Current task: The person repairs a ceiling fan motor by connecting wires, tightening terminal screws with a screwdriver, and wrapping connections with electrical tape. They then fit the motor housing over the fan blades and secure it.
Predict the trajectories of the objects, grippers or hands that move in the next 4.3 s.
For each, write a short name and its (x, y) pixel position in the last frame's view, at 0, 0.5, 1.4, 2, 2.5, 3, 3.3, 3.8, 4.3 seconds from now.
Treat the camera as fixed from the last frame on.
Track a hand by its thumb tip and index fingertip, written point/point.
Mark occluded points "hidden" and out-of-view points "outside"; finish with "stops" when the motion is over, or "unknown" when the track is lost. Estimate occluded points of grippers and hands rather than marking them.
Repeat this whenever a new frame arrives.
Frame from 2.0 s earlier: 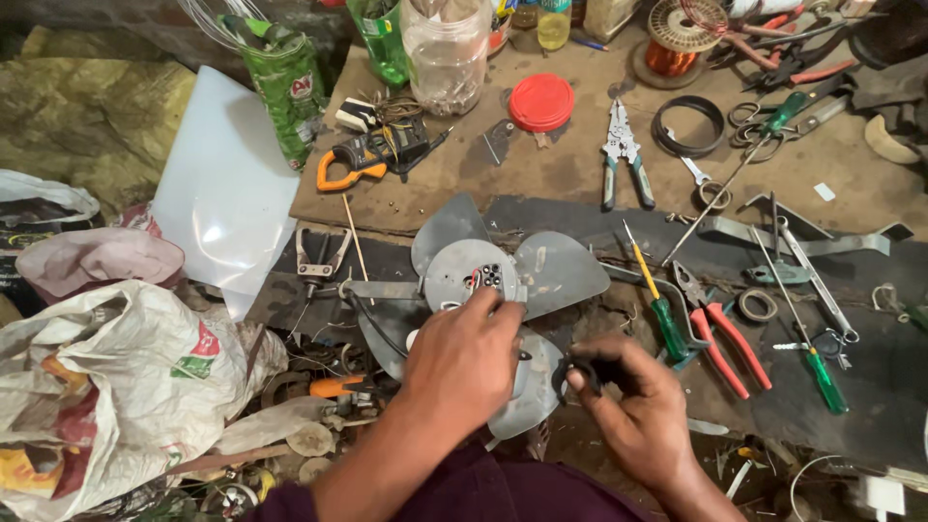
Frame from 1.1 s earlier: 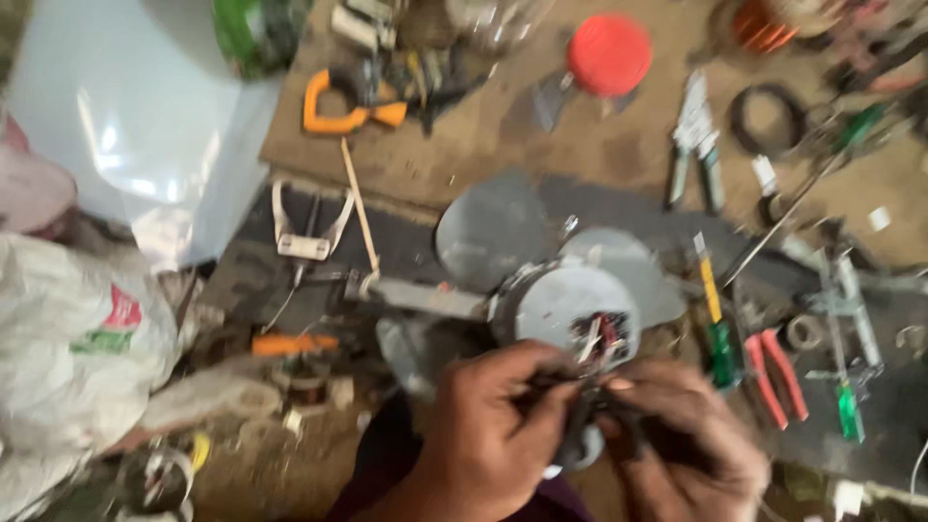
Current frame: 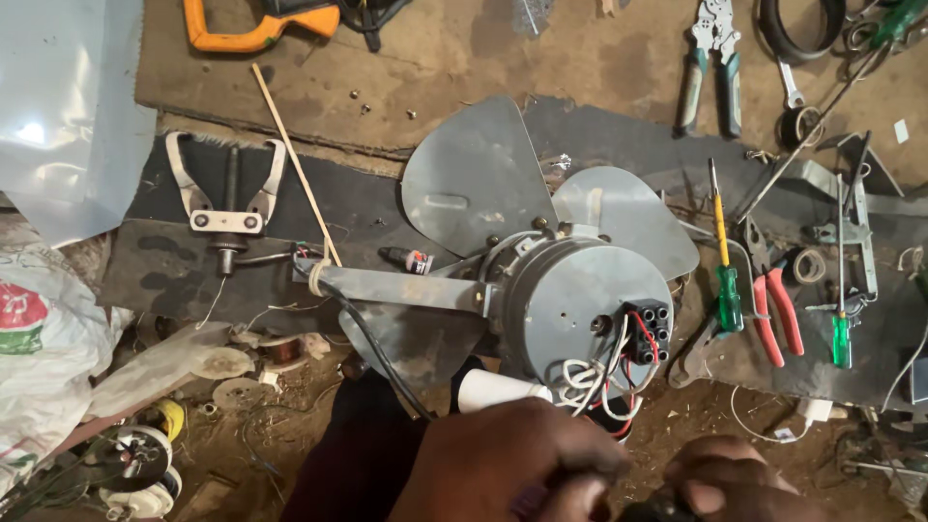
black plastic clamp: (655, 507) (639, 476) (613, 477) (609, 488) (654, 508) outside outside outside outside
left hand: (588, 479)/(607, 456) (579, 479)/(591, 454) (560, 482)/(574, 445) (547, 484)/(561, 455) (546, 488)/(555, 464) (529, 418)/(532, 410) (524, 411)/(529, 426) (574, 453)/(590, 434) (585, 486)/(603, 464)
right hand: (696, 502)/(692, 466) (670, 499)/(676, 466) (652, 492)/(635, 482) (651, 482)/(661, 451) (674, 495)/(681, 470) outside/(647, 510) outside outside/(652, 519) (635, 498)/(668, 486)

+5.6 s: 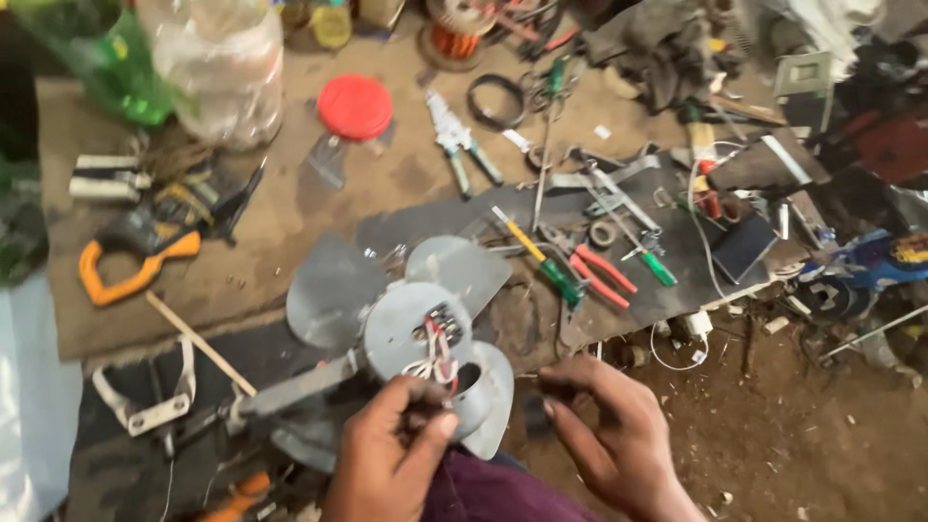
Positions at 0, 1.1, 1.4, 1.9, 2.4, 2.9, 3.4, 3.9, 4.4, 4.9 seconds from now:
black plastic clamp: (536, 416) hidden hidden (674, 288) (674, 288) (674, 288) (674, 288) (674, 288) (660, 264) (746, 333)
red-handled pliers: (589, 267) (578, 246) (611, 238) (565, 341) (564, 346) (569, 361) (572, 345) (515, 325) (544, 313) (544, 313)
left hand: (445, 420)/(445, 404) (448, 409)/(438, 395) (480, 395)/(470, 388) (521, 392)/(511, 386) (525, 407)/(511, 408) (524, 428)/(523, 421) (484, 408)/(472, 389) (471, 425)/(449, 390) (553, 403)/(535, 364) (601, 356)/(594, 335)
right hand: (560, 402)/(560, 375) (606, 272)/(612, 249) (629, 261)/(620, 240) (646, 354)/(606, 329) (651, 348)/(618, 338) (643, 364)/(624, 354) (629, 375)/(596, 337) (569, 336)/(566, 312) (631, 277)/(635, 269) (633, 358)/(630, 331)

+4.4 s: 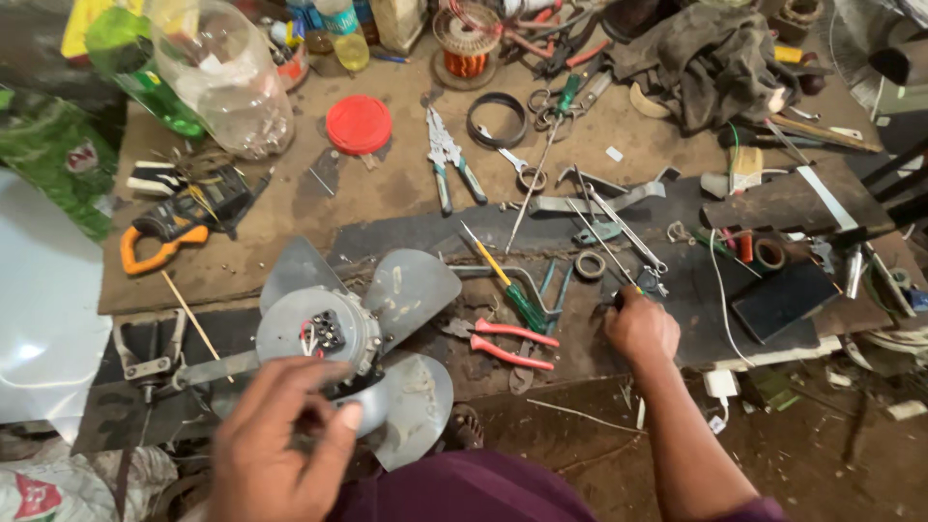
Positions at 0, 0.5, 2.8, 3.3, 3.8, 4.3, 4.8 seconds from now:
black plastic clamp: (613, 300) (486, 371) (194, 451) (212, 433) (189, 480) (220, 449) (219, 455)
long green-handled screwdriver: (612, 257) (612, 257) (541, 342) (544, 346) (546, 374) (545, 365) (583, 272)
left hand: (349, 413)/(341, 374) (452, 382)/(467, 362) (263, 400)/(280, 365) (269, 394)/(284, 360) (289, 412)/(304, 375) (280, 402)/(292, 370) (269, 408)/(294, 401)
right hand: (604, 312)/(614, 304) (471, 388)/(473, 361) (614, 325)/(619, 310) (605, 345)/(606, 328) (603, 366)/(597, 346) (611, 374)/(605, 354) (595, 291)/(609, 282)

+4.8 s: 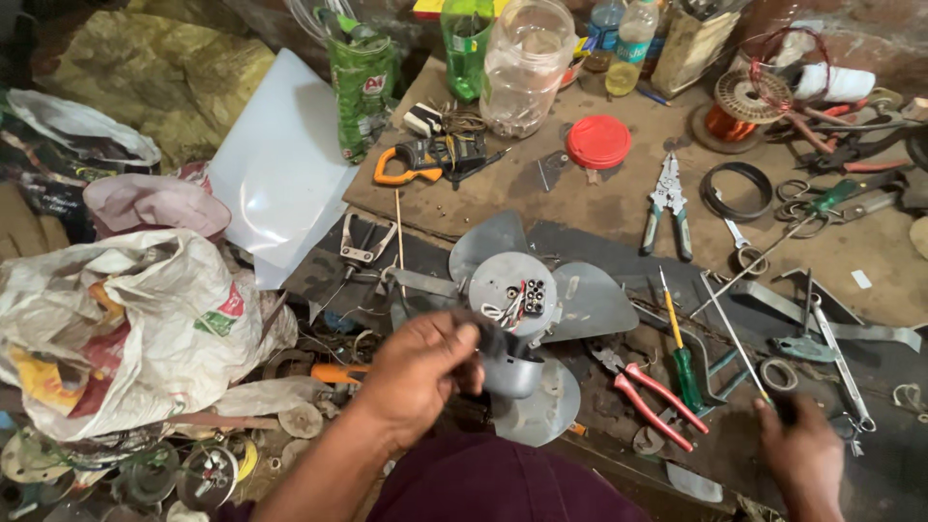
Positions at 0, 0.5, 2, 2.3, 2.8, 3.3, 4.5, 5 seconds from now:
black plastic clamp: (489, 341) (543, 404) (485, 357) (481, 346) (478, 298) (485, 309) (492, 289) (475, 299)
long green-handled screwdriver: (754, 374) (710, 330) stops
left hand: (471, 328)/(487, 334) (528, 388)/(543, 382) (458, 338)/(462, 327) (449, 324)/(448, 311) (447, 303)/(448, 296) (458, 319)/(445, 308) (478, 307)/(475, 286) (480, 308)/(486, 287)
right hand: (758, 400)/(778, 400) (600, 416)/(599, 377) (512, 367)/(520, 354) (512, 358)/(518, 348) (493, 308)/(500, 296) (507, 314)/(519, 303) (499, 301)/(525, 298) (671, 317)/(693, 323)

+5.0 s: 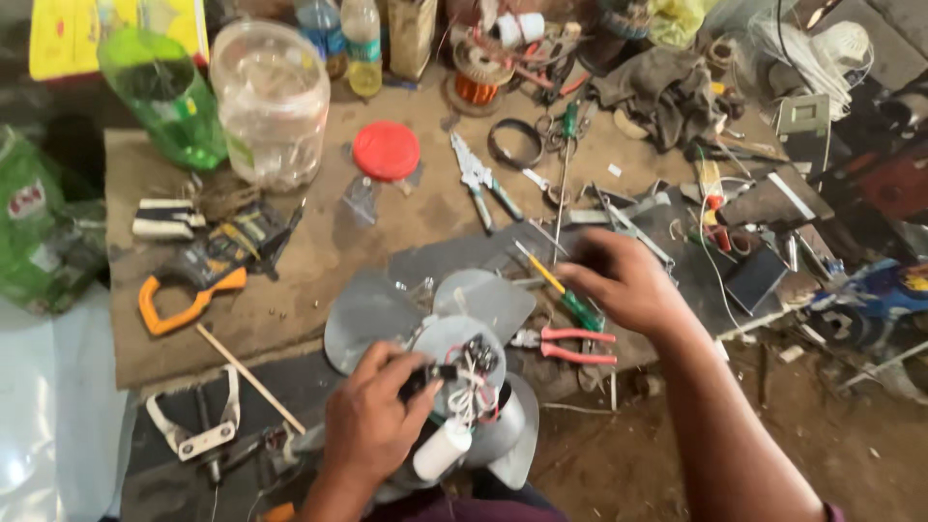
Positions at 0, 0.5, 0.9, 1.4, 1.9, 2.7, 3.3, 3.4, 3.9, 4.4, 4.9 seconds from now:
black plastic clamp: (425, 378) (439, 371) (446, 370) (438, 368) stops
long green-handled screwdriver: (551, 241) (612, 273) (770, 274) (629, 351) (632, 331) (644, 329) (643, 335) (639, 336) (594, 331) (537, 326) (540, 328)
left hand: (437, 383)/(427, 359) (453, 381)/(443, 354) (459, 378)/(449, 354) (453, 382)/(442, 355) (452, 382)/(441, 356) (456, 382)/(445, 357) (457, 381)/(446, 356) (457, 382)/(445, 355) (457, 380)/(444, 352) (457, 380)/(443, 352) (448, 375)/(444, 346)
right hand: (568, 280)/(579, 274) (642, 302)/(653, 286) (701, 318)/(693, 281) (725, 375)/(707, 333) (741, 340)/(725, 296) (743, 351)/(737, 314) (737, 363)/(734, 331) (734, 365)/(731, 333) (675, 351)/(672, 300) (601, 351)/(610, 301) (585, 360)/(592, 297)

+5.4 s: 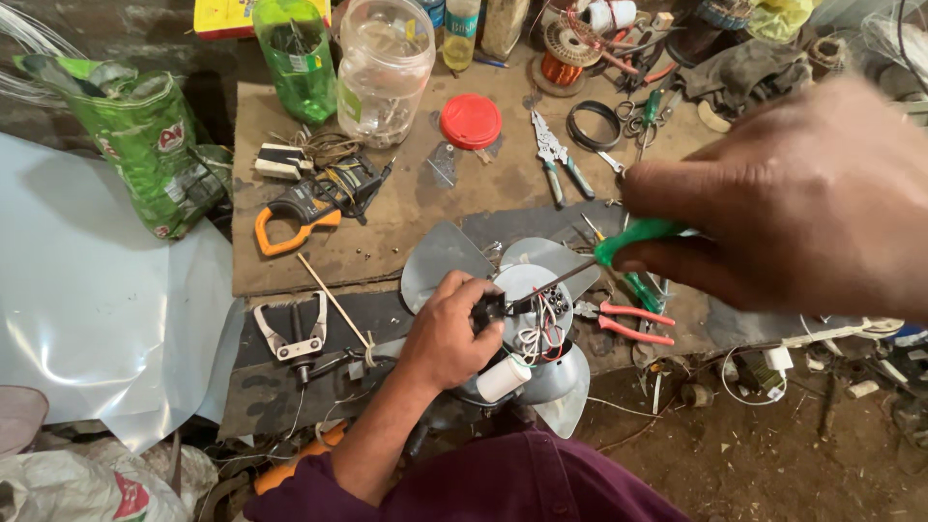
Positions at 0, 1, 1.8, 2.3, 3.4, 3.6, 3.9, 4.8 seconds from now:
long green-handled screwdriver: (592, 262) (581, 263) (571, 262) (564, 261) (575, 260) (563, 263) (559, 261) (557, 258)
left hand: (498, 323)/(496, 292) (497, 322)/(493, 301) (511, 329)/(500, 284) (502, 321)/(495, 289) (513, 327)/(496, 289) (519, 330)/(510, 283) (521, 325)/(502, 288) (522, 320)/(497, 296)
right hand: (645, 278)/(670, 224) (629, 274)/(631, 218) (631, 268)/(607, 207) (620, 260)/(598, 205) (614, 287)/(636, 221) (605, 284)/(605, 222) (606, 273)/(601, 215) (595, 277)/(628, 226)

